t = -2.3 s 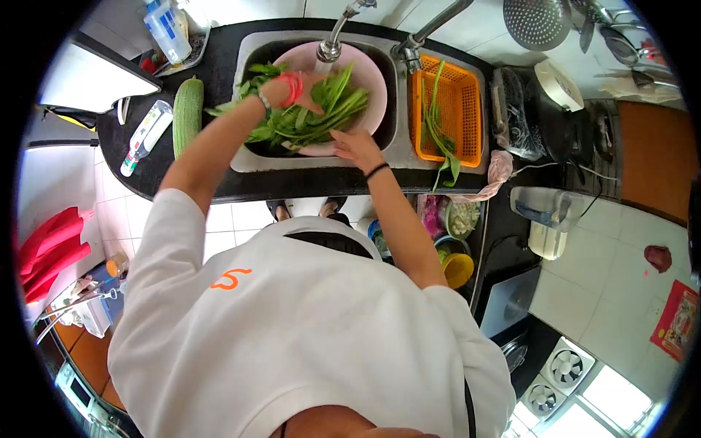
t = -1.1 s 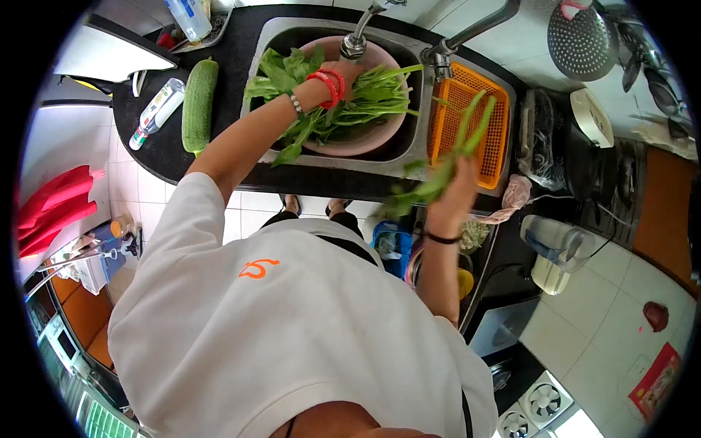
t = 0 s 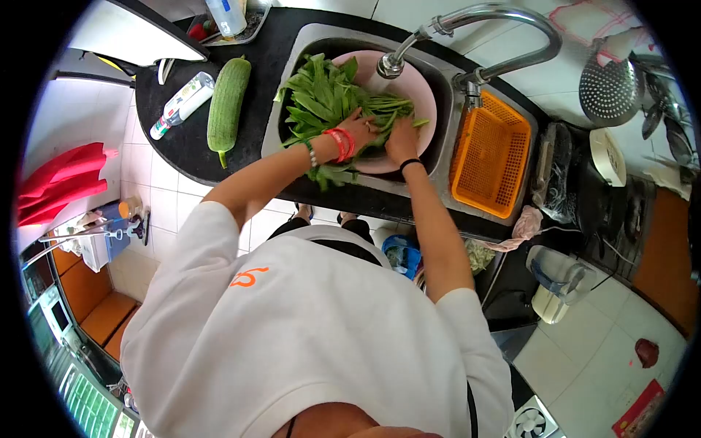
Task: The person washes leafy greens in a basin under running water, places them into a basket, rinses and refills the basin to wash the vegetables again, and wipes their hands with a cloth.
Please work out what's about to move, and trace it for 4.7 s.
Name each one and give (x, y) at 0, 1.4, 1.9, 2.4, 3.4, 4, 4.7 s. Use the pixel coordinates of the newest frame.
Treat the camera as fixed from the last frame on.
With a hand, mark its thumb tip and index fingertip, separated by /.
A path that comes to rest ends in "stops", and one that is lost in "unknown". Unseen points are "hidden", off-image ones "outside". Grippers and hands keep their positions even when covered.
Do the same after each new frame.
bunch of leafy greens: (342, 105) (352, 114) (367, 109) (364, 110) (354, 110) (364, 115) (364, 111)
left hand: (354, 142)/(371, 132) (344, 138)/(361, 83) (351, 127)/(361, 108) (323, 102)/(337, 79) (335, 160)/(347, 97) unknown
right hand: (394, 137)/(396, 124) (403, 139)/(399, 106) (428, 131)/(425, 118) (425, 116)/(420, 104) (387, 145)/(393, 92) (380, 134)/(384, 96) (391, 137)/(414, 111)

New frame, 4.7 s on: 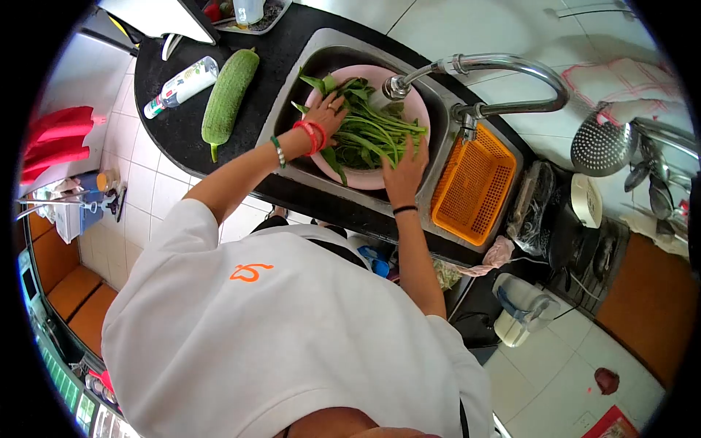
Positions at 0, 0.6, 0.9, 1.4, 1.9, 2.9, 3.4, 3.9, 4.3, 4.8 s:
left hand: (331, 143)/(347, 106) (322, 152)/(325, 129) (320, 151)/(321, 129) (318, 151)/(325, 128) stops
right hand: (385, 158)/(412, 136) (383, 173)/(413, 164) (383, 174)/(412, 164) (387, 173)/(397, 152) unknown

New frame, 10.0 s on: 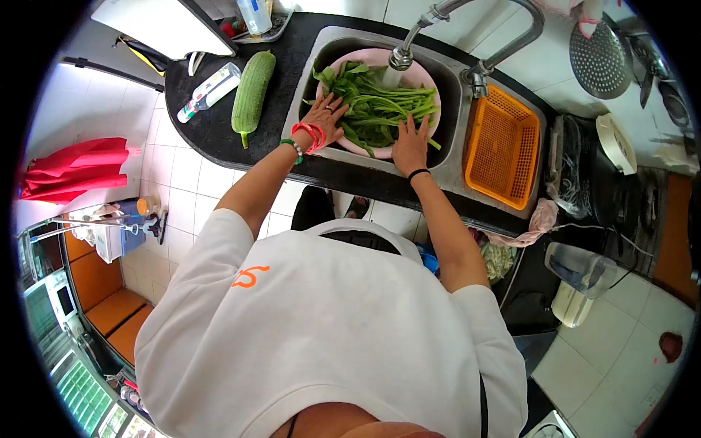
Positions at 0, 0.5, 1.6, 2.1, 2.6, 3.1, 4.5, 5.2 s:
right hand: (401, 140)/(403, 121) (390, 130)/(407, 95) (405, 106)/(401, 96) (418, 127)/(419, 125) (427, 94)/(427, 82) (415, 91)/(415, 85) (377, 111)/(377, 96) (378, 111)/(396, 85)

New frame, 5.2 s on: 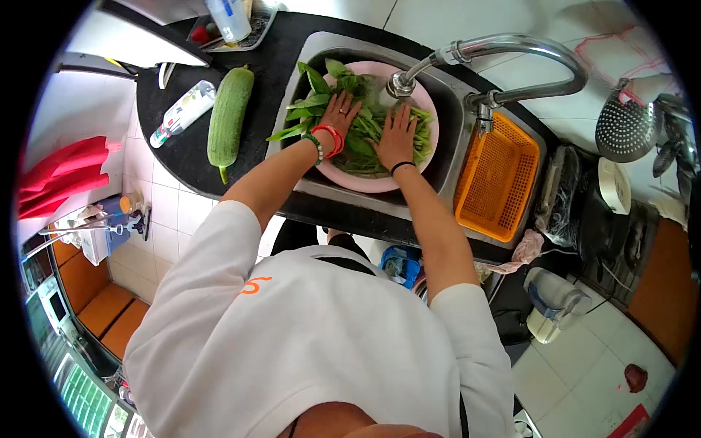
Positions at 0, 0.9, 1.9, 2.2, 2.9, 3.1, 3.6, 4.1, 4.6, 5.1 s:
left hand: (341, 127)/(359, 100) (338, 159)/(345, 101) (340, 141)/(345, 118) (344, 152)/(346, 113) (350, 166)/(367, 126) unknown
right hand: (370, 137)/(392, 108) (381, 154)/(408, 122) (388, 147)/(397, 126) (379, 167)/(398, 121) (379, 135)/(392, 116) (389, 121)/(396, 112) (381, 154)/(390, 121) (378, 146)/(383, 120) (384, 168)/(396, 150) (387, 167)/(391, 153)

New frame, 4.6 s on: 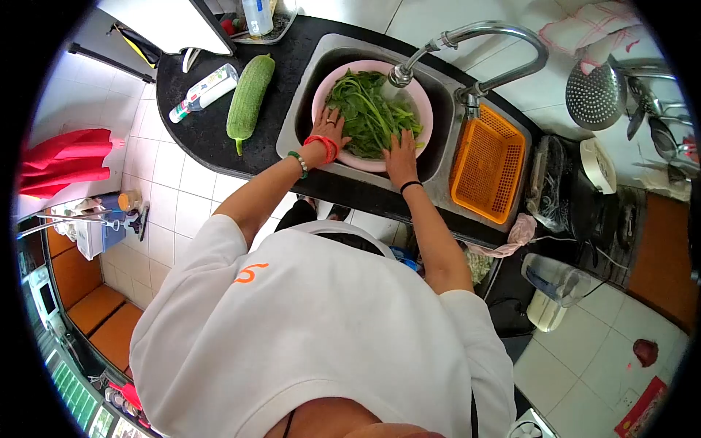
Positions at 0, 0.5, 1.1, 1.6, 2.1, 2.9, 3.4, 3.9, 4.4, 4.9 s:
left hand: (346, 138)/(342, 116) (350, 146)/(344, 129) (338, 147)/(330, 123) (336, 147)/(329, 123) (381, 130)/(375, 89) (351, 125)/(346, 113) (346, 131)/(340, 123) (371, 88)/(367, 75) (353, 120)/(345, 105) (330, 150)/(331, 147)
right hand: (386, 149)/(396, 134) (389, 147)/(392, 137) (465, 134)/(470, 129) (490, 118)/(477, 117) (491, 115)/(478, 117) (494, 114)/(478, 115) (500, 104)/(478, 106) (517, 98)/(500, 87) (419, 125)/(428, 126) (388, 155)/(389, 159)

